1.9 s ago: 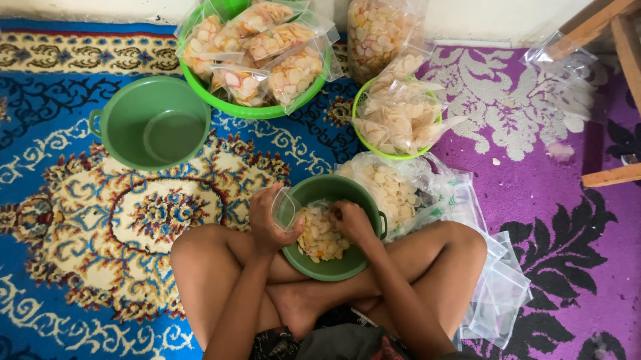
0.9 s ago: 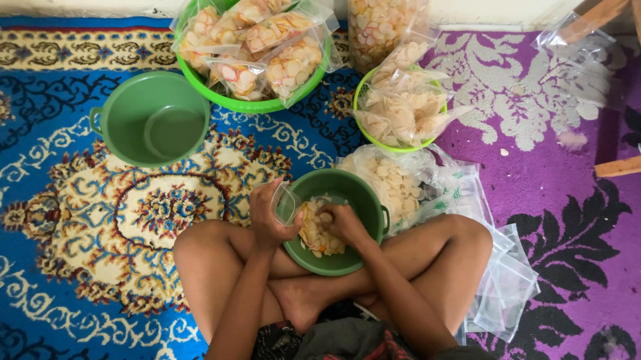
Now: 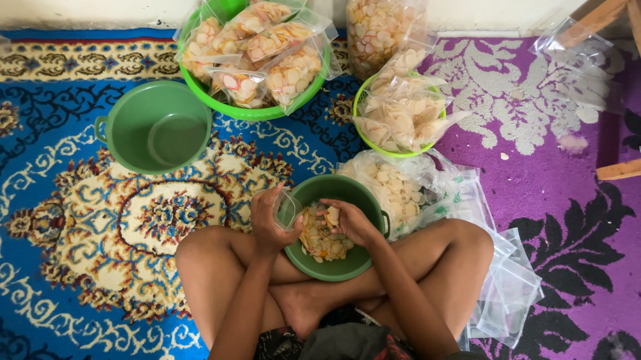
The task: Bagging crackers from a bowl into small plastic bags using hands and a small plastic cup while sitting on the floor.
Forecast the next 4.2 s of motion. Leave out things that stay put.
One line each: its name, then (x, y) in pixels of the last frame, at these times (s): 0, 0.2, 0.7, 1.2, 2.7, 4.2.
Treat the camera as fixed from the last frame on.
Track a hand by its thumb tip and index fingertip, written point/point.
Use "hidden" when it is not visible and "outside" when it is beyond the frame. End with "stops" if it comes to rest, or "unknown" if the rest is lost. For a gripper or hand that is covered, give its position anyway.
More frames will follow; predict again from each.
handful of crackers: (332, 217) (328, 217) (326, 209) (328, 209) (329, 208) (299, 203)
right hand: (333, 203)/(321, 200) (333, 214)/(321, 199) (330, 212)/(322, 192) (328, 208)/(321, 195) (332, 211)/(322, 191) (307, 204)/(291, 185)

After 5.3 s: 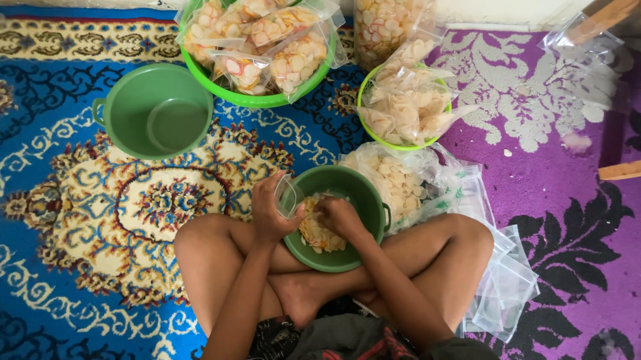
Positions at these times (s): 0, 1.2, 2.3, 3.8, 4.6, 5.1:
handful of crackers: hidden hidden (333, 200) (325, 191) (297, 196) (299, 188)
right hand: (321, 220)/(317, 213) (333, 247)/(332, 227) (330, 206)/(330, 203) (320, 195)/(322, 199) (295, 195)/(292, 191) (299, 186)/(297, 179)

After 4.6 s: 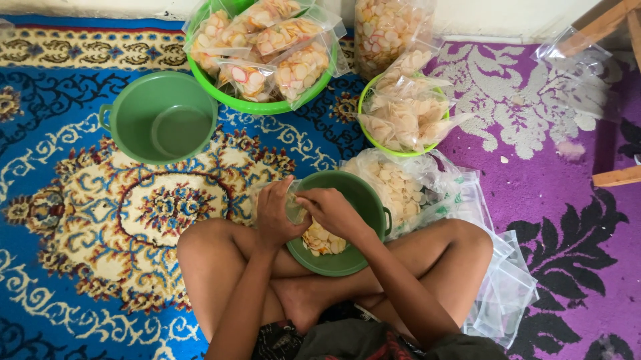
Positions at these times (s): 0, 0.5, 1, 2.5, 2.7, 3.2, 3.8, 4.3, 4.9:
right hand: (299, 200)/(295, 197) (302, 192)/(300, 185) (311, 195)/(297, 182) (326, 249)/(330, 229) (325, 249)/(327, 230) (326, 244)/(325, 229) (319, 242)/(320, 229) (325, 246)/(322, 235) (332, 209)/(333, 199)

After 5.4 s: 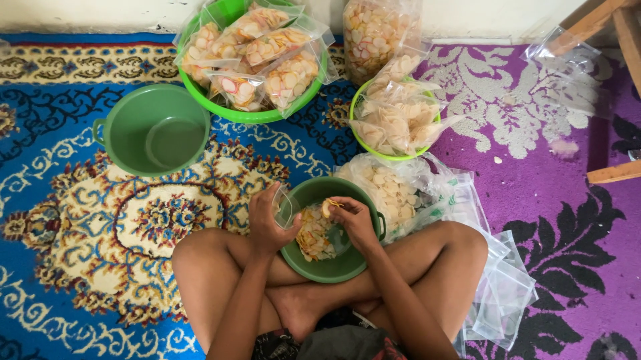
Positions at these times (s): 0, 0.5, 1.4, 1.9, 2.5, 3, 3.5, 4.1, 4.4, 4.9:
handful of crackers: (330, 208) (293, 206) hidden hidden hidden hidden hidden hidden hidden hidden
handful of crackers: hidden hidden hidden hidden hidden hidden (310, 248) (315, 227) (316, 223) (313, 221)
right hand: (328, 208)/(331, 199) (295, 206)/(293, 197) (292, 208)/(289, 199) (319, 199)/(313, 194) (309, 223)/(308, 213) (302, 253)/(299, 227) (301, 243)/(297, 240) (320, 213)/(306, 209) (319, 213)/(308, 205) (318, 220)/(308, 208)

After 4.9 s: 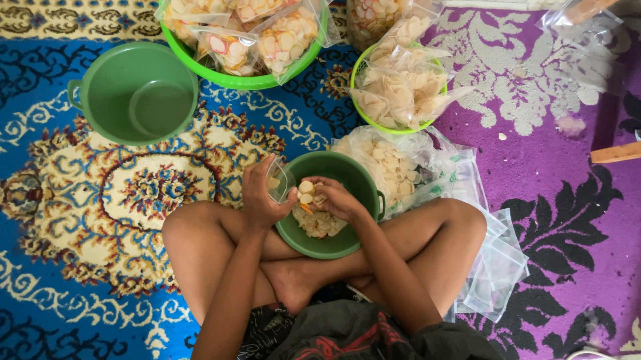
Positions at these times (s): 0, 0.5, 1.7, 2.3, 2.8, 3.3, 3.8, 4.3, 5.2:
small clear plastic bag: (277, 181) (278, 180) (274, 181) (226, 189) (220, 189) (209, 188) (224, 184) (270, 182) (272, 181)
left hand: (298, 189)/(276, 155) (297, 189)/(277, 155) (293, 186)/(270, 155) (182, 193)/(180, 161) (162, 196)/(173, 158) (180, 196)/(169, 164) (251, 190)/(212, 157) (290, 192)/(266, 156) (294, 190)/(274, 156)
right hand: (313, 193)/(303, 181) (320, 179)/(309, 170) (318, 189)/(303, 177) (318, 193)/(303, 187) (324, 185)/(307, 178) (318, 178)/(309, 172) (325, 188)/(310, 173) (317, 174)/(313, 169) (320, 172)/(312, 163)

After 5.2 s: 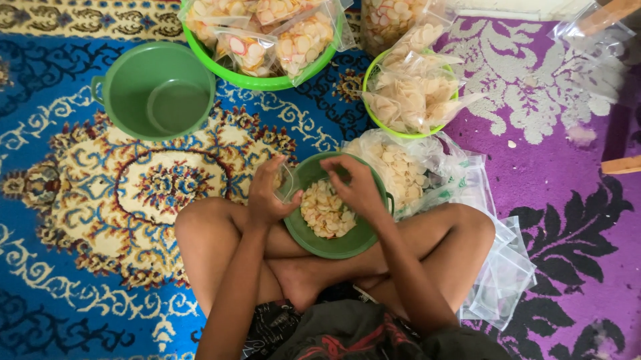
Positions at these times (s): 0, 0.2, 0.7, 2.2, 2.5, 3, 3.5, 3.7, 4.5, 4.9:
right hand: (329, 174)/(322, 165) (342, 215)/(344, 210) (344, 222)/(342, 222) (326, 209)/(321, 200) (330, 203)/(326, 195) (339, 192)/(335, 176) (325, 219)/(328, 216) (324, 229)/(325, 222) (319, 193)/(319, 182) (297, 189)/(294, 181)

